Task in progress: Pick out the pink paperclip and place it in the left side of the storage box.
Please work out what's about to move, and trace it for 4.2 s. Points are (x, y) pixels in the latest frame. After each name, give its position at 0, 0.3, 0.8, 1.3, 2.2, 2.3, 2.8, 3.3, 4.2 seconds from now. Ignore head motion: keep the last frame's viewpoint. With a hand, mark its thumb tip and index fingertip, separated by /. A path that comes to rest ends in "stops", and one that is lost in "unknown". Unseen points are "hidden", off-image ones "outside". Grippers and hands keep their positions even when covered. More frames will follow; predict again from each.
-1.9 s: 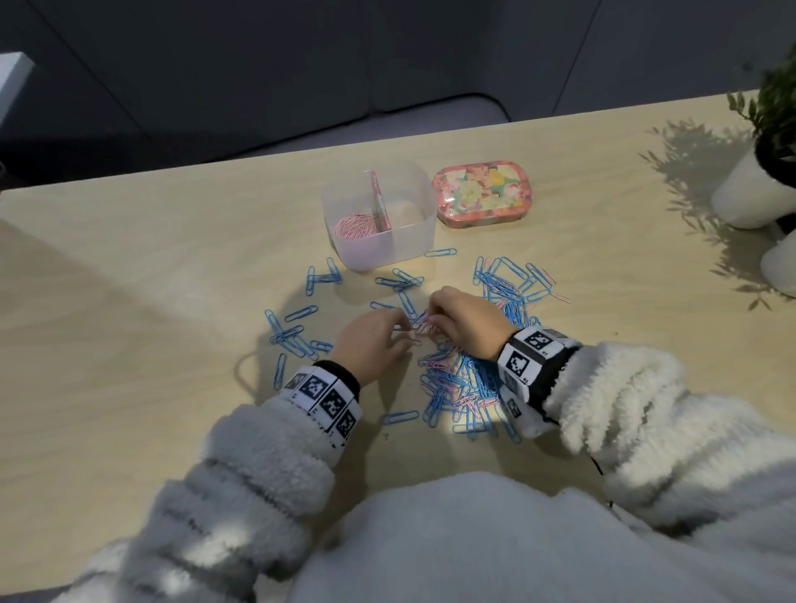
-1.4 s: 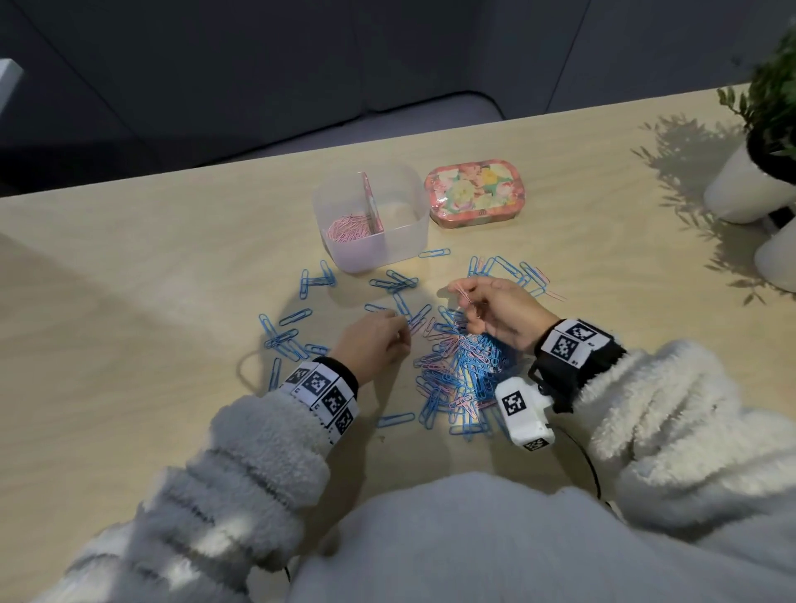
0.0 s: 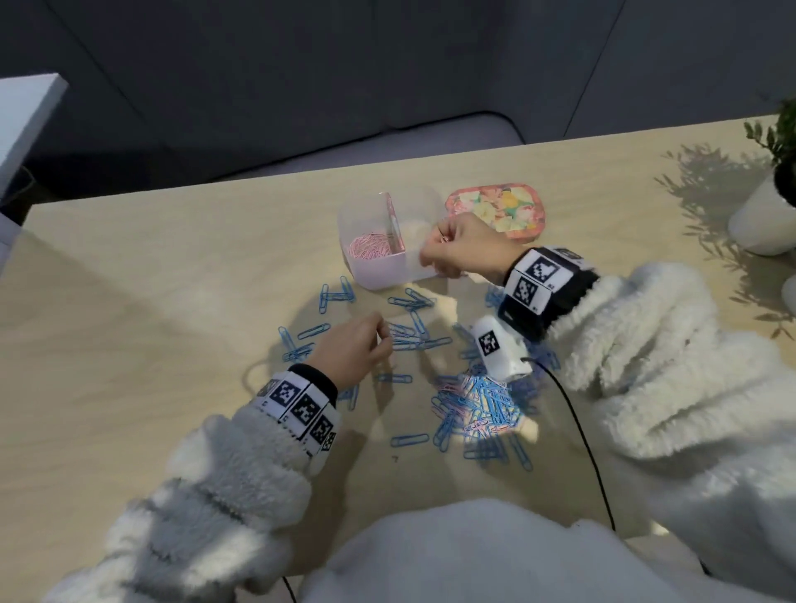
pink paperclip: (442, 236) (374, 223) hidden hidden hidden hidden hidden hidden hidden
left hand: (387, 338)/(385, 338) (358, 279)/(351, 285) (380, 224)/(376, 220) (468, 318)/(486, 309) (460, 312)/(464, 309) (450, 303)/(457, 302) (473, 329)/(477, 323) (468, 321)/(472, 321) (475, 300)/(474, 305)
right hand: (426, 259)/(430, 260) (382, 217)/(379, 236) (551, 262)/(538, 270) (508, 329)/(504, 331) (521, 311)/(516, 307) (509, 324)/(510, 317) (512, 327)/(509, 324) (531, 306)/(526, 307) (499, 340)/(503, 339)

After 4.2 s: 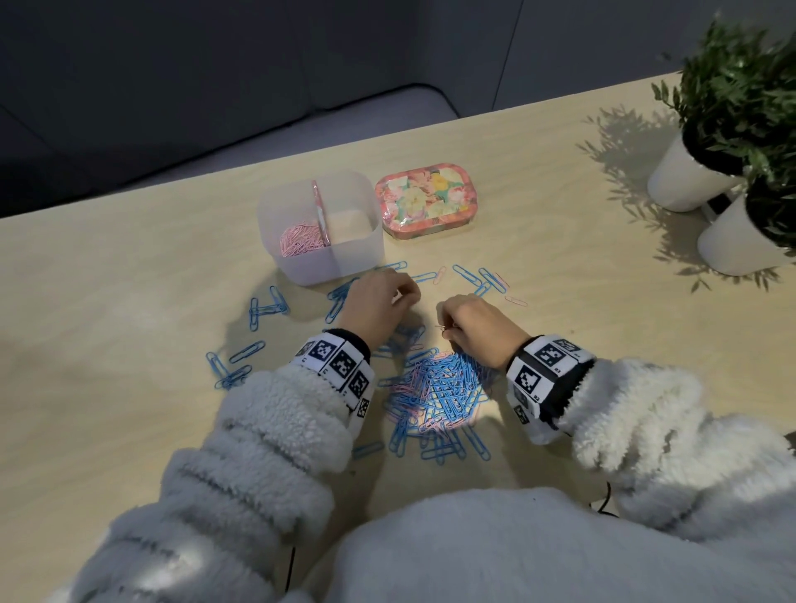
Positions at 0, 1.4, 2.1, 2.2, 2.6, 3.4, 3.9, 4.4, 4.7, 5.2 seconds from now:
pink paperclip: (515, 300) (517, 283) hidden hidden hidden hidden hidden hidden hidden hidden
left hand: (415, 295)/(415, 300) (416, 316)/(412, 315) (441, 265)/(437, 271) (448, 268)/(437, 264) (427, 281)/(422, 283) (254, 234)/(279, 212) (316, 356)/(325, 353) (369, 346)/(372, 334) (331, 345)/(336, 342) (382, 322)/(382, 319)
right hand: (445, 331)/(448, 330) (529, 276)/(518, 281) (512, 275)/(502, 278) (496, 293)/(492, 296) (499, 331)/(501, 330) (350, 218)/(357, 222) (345, 203)/(327, 203) (429, 331)/(416, 328) (414, 335)/(420, 333) (412, 348)/(413, 348)

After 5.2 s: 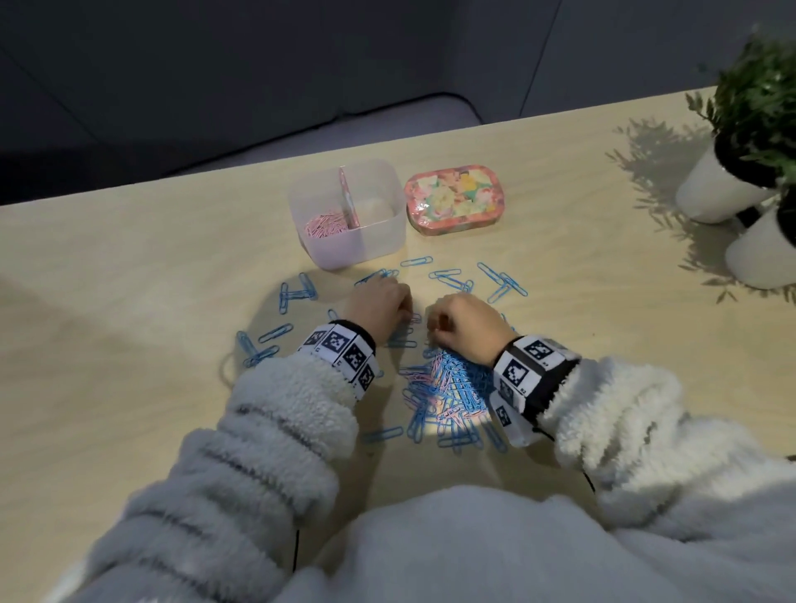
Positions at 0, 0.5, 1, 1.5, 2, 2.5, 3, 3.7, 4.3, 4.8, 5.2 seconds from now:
left hand: (406, 313)/(406, 310) (409, 319)/(404, 311) (438, 309)/(452, 318) (484, 327)/(478, 327) (499, 322)/(494, 316) (507, 327)/(502, 321) (488, 314)/(495, 323) (471, 338)/(471, 337) (494, 342)/(489, 347) (465, 294)/(466, 321) (514, 339)/(501, 338)
right hand: (434, 339)/(436, 340) (524, 287)/(513, 293) (528, 307)/(530, 317) (540, 343)/(524, 335) (565, 320)/(568, 326) (588, 339)/(585, 332) (552, 384)/(564, 388) (515, 353)/(500, 344) (542, 332)/(549, 340) (539, 302)/(566, 329) (521, 359)/(535, 357)

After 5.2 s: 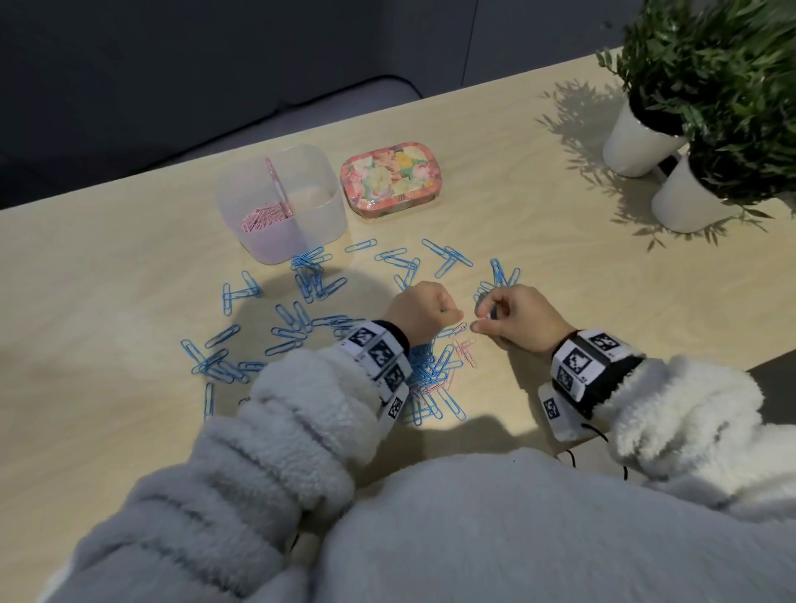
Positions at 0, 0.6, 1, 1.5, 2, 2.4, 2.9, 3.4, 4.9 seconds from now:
pink paperclip: hidden hidden hidden (457, 336) (457, 336) (454, 337) (449, 307) hidden hidden
left hand: (462, 310)/(450, 311) (437, 276)/(433, 289) (406, 257)/(405, 268) (239, 198)/(256, 193) (269, 199)/(271, 188) (406, 290)/(407, 292) (421, 300)/(411, 302) (407, 326)/(410, 321) (369, 349)/(367, 343)
right hand: (473, 328)/(485, 324) (462, 356)/(475, 346) (471, 342)/(467, 347) (466, 346)/(471, 343) (486, 317)/(481, 319) (448, 341)/(466, 339) (452, 308)/(452, 306) (434, 312)/(436, 310) (390, 355)/(389, 343)

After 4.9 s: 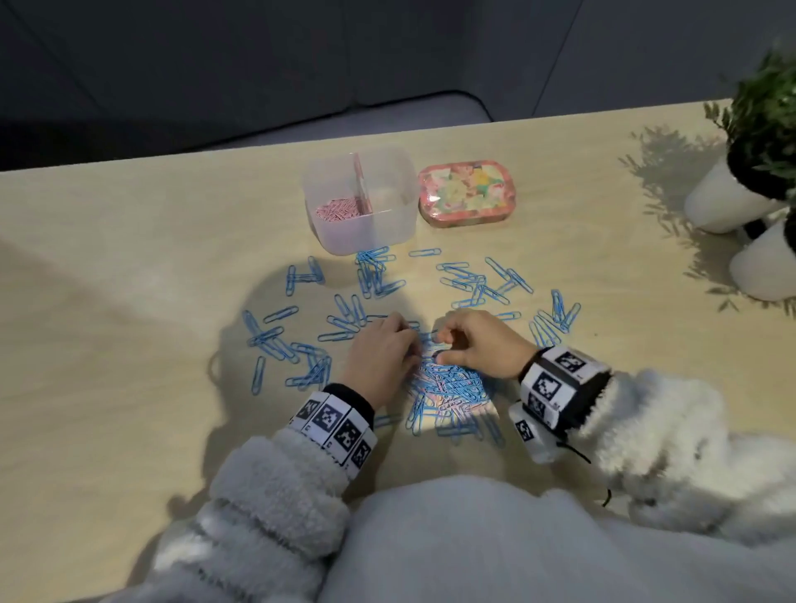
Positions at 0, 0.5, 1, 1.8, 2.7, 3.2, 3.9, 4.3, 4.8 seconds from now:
left hand: (419, 354)/(417, 348) (367, 323)/(371, 317) (402, 338)/(400, 329) (419, 312)/(416, 312) (424, 313)/(423, 309) (399, 297)/(407, 319) (413, 315)/(406, 323) (393, 311)/(381, 338) (393, 353)/(387, 354)
right hand: (439, 364)/(442, 353) (460, 330)/(457, 327) (456, 334)/(459, 330) (478, 337)/(475, 336) (449, 341)/(450, 337) (437, 341)/(437, 335) (475, 324)/(486, 334) (474, 324)/(478, 329) (510, 319)/(509, 320)

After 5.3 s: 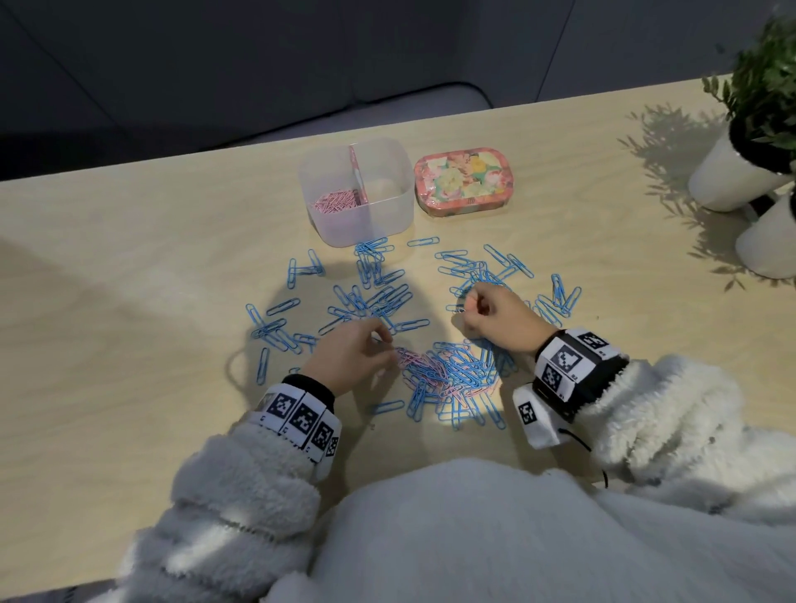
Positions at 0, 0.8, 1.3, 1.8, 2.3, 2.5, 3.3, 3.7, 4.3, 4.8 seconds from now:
left hand: (398, 348)/(387, 341) (389, 352)/(386, 348) (331, 210)/(332, 217) (317, 210)/(334, 184) (373, 359)/(376, 353) (399, 377)/(395, 367) (407, 393)/(409, 383) (404, 372)/(404, 366) (393, 334)/(400, 342) (438, 368)/(425, 349)
right hand: (467, 313)/(465, 313) (409, 348)/(411, 346) (431, 291)/(434, 296) (374, 178)/(370, 175) (408, 260)/(394, 267) (423, 356)/(415, 351) (441, 334)/(431, 329) (425, 346)/(420, 344) (452, 395)/(456, 386) (483, 350)/(488, 349)

